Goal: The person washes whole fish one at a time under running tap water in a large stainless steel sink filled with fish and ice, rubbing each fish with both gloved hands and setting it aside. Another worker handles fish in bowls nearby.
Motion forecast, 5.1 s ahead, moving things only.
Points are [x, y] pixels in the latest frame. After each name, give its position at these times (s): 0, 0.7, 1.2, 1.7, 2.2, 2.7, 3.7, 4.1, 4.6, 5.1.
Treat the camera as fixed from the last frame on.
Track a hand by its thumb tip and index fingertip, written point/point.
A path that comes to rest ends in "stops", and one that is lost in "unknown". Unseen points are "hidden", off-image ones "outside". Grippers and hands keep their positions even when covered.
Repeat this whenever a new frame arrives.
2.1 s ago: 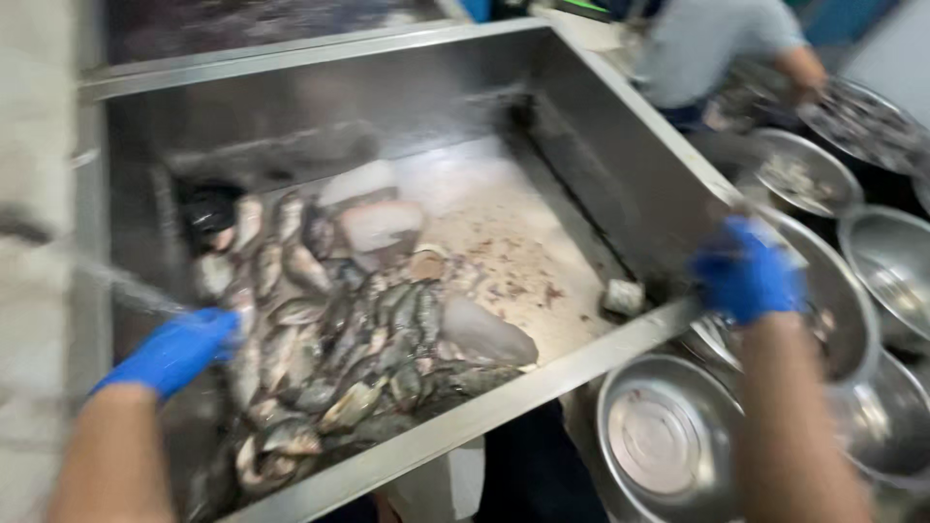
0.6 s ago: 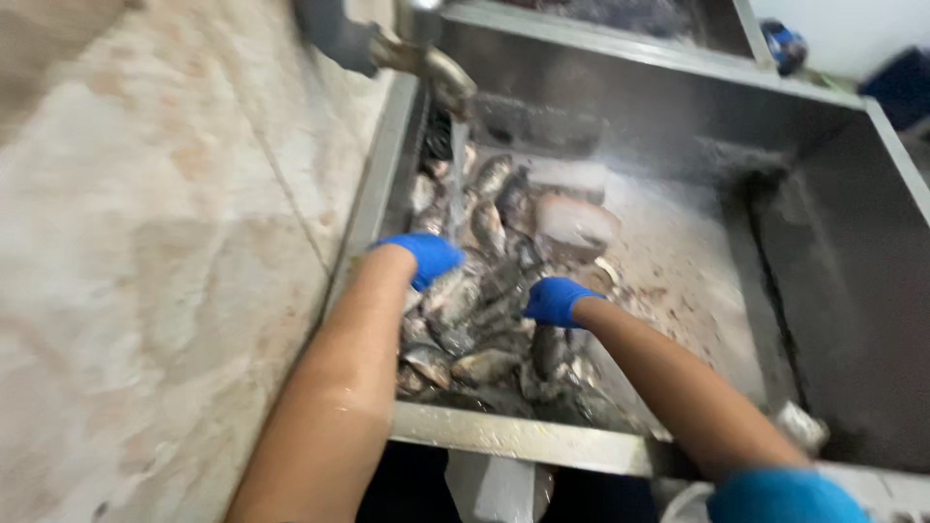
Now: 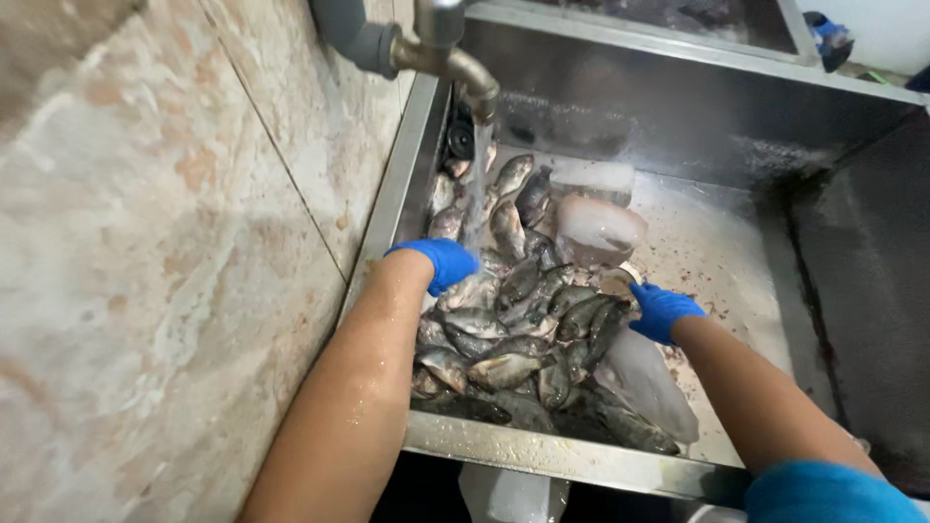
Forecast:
dark gray whole fish: [607, 325] [535, 266] [510, 202] [503, 214] [520, 190] [530, 197] [528, 208] [495, 196] [479, 197] [508, 202]
left hand: [473, 264]/[457, 279] [464, 288]/[457, 289] [509, 218]/[517, 229] [501, 216]/[507, 234] [520, 229]/[527, 220] [524, 229]/[533, 227] [523, 245]/[509, 240] [475, 186]/[479, 193] [464, 184]/[477, 206] [490, 192]/[490, 205]
right hand: [628, 321]/[626, 285] [553, 276]/[571, 273] [542, 201]/[514, 219] [498, 238]/[510, 235] [517, 227]/[519, 229] [534, 206]/[545, 199] [527, 223]/[536, 236] [501, 212]/[508, 188] [480, 217]/[476, 215] [488, 242]/[482, 245]

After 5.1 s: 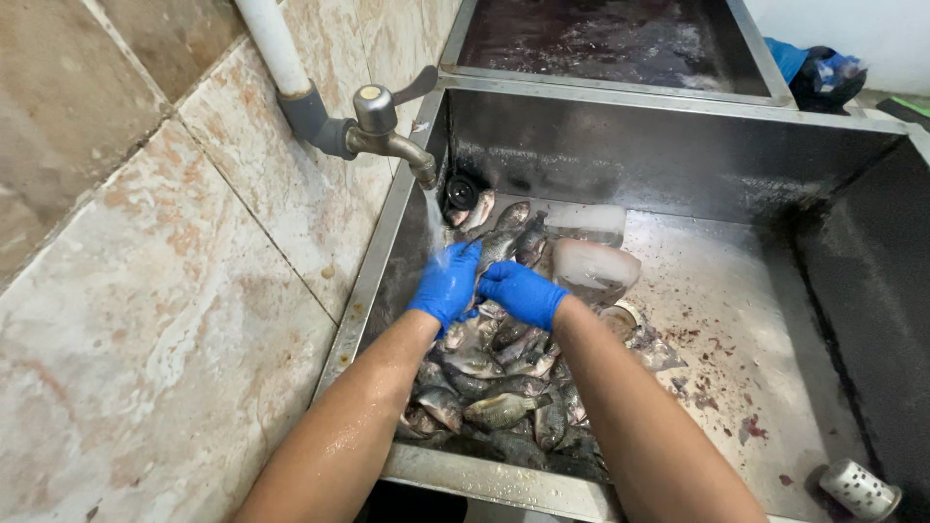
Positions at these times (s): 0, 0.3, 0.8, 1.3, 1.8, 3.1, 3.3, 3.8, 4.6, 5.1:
dark gray whole fish: [494, 248] [490, 239] [491, 240] [459, 260] [461, 247] [479, 251] [481, 242] [472, 215] [434, 238] [440, 237]
left hand: [475, 241]/[478, 252] [470, 230]/[470, 228] [474, 237]/[467, 236] [446, 233]/[440, 247] [457, 236]/[464, 241] [468, 251]/[488, 237] [473, 239]/[481, 249] [468, 232]/[470, 224] [419, 209]/[446, 217] [428, 211]/[453, 223]
right hand: [477, 287]/[473, 289] [483, 268]/[480, 275] [482, 272]/[480, 278] [457, 305]/[453, 301] [463, 262]/[470, 250] [501, 241]/[499, 235] [493, 242]/[492, 234] [474, 248]/[480, 212] [431, 256]/[423, 209] [436, 249]/[427, 211]

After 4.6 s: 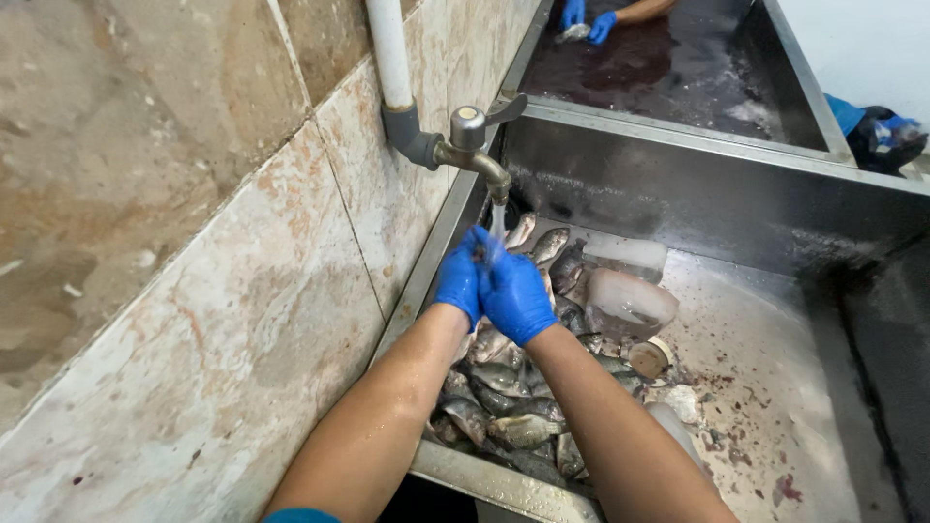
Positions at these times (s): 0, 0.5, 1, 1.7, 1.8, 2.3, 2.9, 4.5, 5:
dark gray whole fish: [481, 254] [486, 254] [483, 259] [495, 267] [489, 261] [498, 250] [521, 270] hidden hidden
left hand: [468, 225]/[492, 236] [476, 228]/[499, 242] [468, 225]/[487, 233] [468, 216]/[488, 229] [463, 210]/[481, 222] [473, 213]/[491, 229] [506, 254]/[502, 263] [502, 335]/[481, 338] [514, 331]/[502, 329]
right hand: [478, 271]/[477, 226] [483, 266]/[480, 228] [476, 279]/[473, 228] [512, 253]/[519, 224] [530, 247]/[535, 228] [521, 259]/[509, 261] [534, 258]/[530, 283] unknown

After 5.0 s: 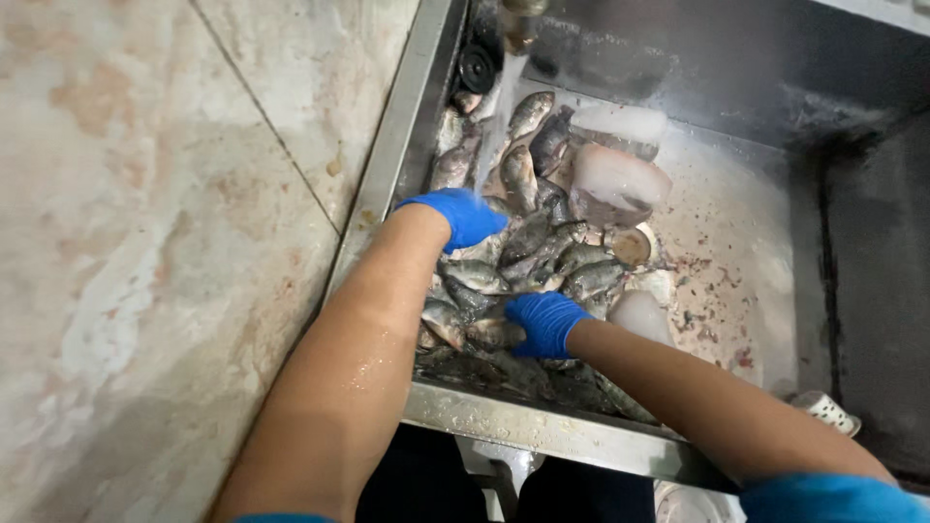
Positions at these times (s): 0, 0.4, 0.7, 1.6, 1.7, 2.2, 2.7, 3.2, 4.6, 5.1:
yellowish gray whole fish: [497, 333] [490, 323] [490, 325] [530, 238] [538, 216] [501, 189] [516, 136] [523, 136] [582, 139] [558, 112]
left hand: [504, 225]/[487, 219] [500, 220]/[488, 215] [509, 218]/[488, 208] [518, 179]/[513, 209] [522, 172]/[526, 217] [520, 154]/[524, 169] [520, 150]/[536, 123] [523, 160]/[532, 162] [550, 177]/[552, 172] [549, 144]/[541, 141]
right hand: [515, 354]/[510, 319] [512, 347]/[509, 310] [508, 345]/[512, 317] [572, 225]/[568, 219] [584, 202]/[582, 194] [551, 141]/[591, 101] [498, 186]/[519, 178] [516, 177]/[527, 178] [574, 166]/[573, 157] [547, 166]/[554, 148]

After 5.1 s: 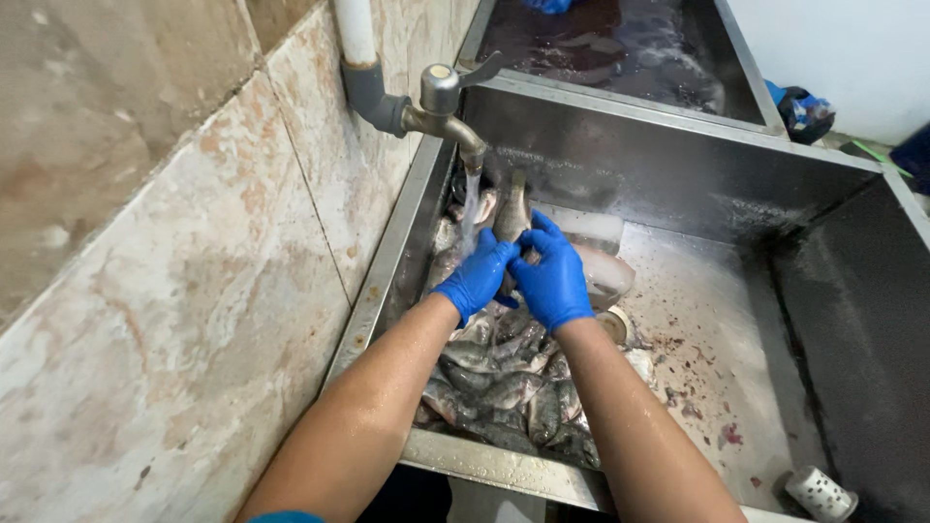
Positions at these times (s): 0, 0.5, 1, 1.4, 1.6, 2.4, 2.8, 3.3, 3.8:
yellowish gray whole fish: [511, 215] [515, 224] [523, 236] [518, 242] [520, 255] [472, 235] stops
left hand: [513, 240]/[509, 239] [514, 234]/[494, 229] [518, 245]/[505, 235] [508, 262]/[494, 234] [505, 278]/[494, 255] [456, 227]/[467, 244] [455, 231]/[465, 249] [467, 252]/[465, 256] [467, 235]/[464, 240]
right hand: [512, 255]/[516, 242] [505, 263]/[496, 253] [522, 258]/[513, 264] [520, 267]/[514, 273] [525, 277]/[517, 298] [473, 249]/[478, 241] [480, 242]/[475, 243] [484, 244]/[486, 242] [468, 255]/[463, 259]

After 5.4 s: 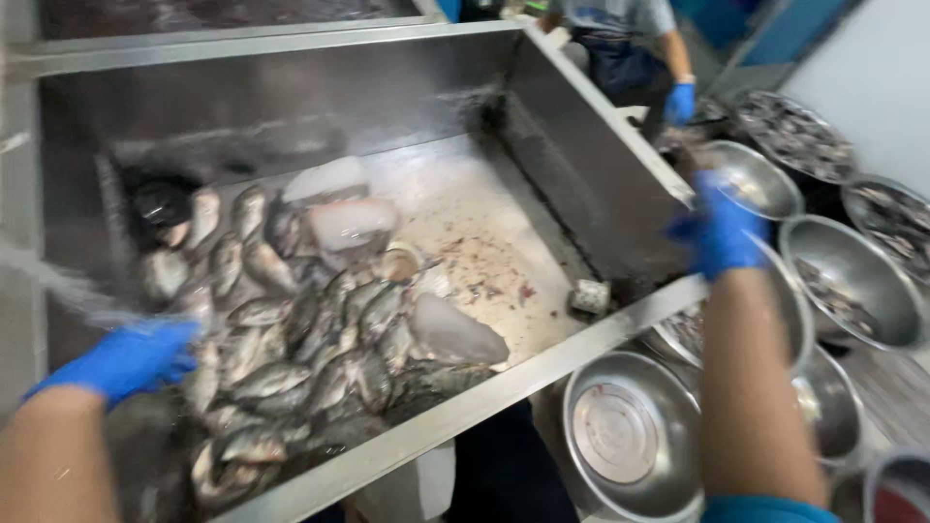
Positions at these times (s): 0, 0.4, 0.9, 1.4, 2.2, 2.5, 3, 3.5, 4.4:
gray whole fish: hidden hidden [325, 377] [290, 300] [176, 266] [180, 243] [221, 265] [217, 220] [196, 231]
left hand: [192, 326]/[199, 343] [217, 329]/[197, 362] [224, 316]/[216, 334] [224, 311]/[223, 328] [192, 257]/[217, 264] [202, 247]/[219, 255] [227, 277]/[263, 273] [234, 249]/[213, 235] [191, 224]/[200, 226]
right hand: [709, 176]/[700, 192] [590, 152]/[581, 149] [346, 380]/[333, 361] [314, 317]/[333, 314] [182, 287]/[174, 250] [189, 259]/[194, 241] [233, 260]/[225, 264] [241, 232]/[243, 230] [210, 245]/[203, 228]

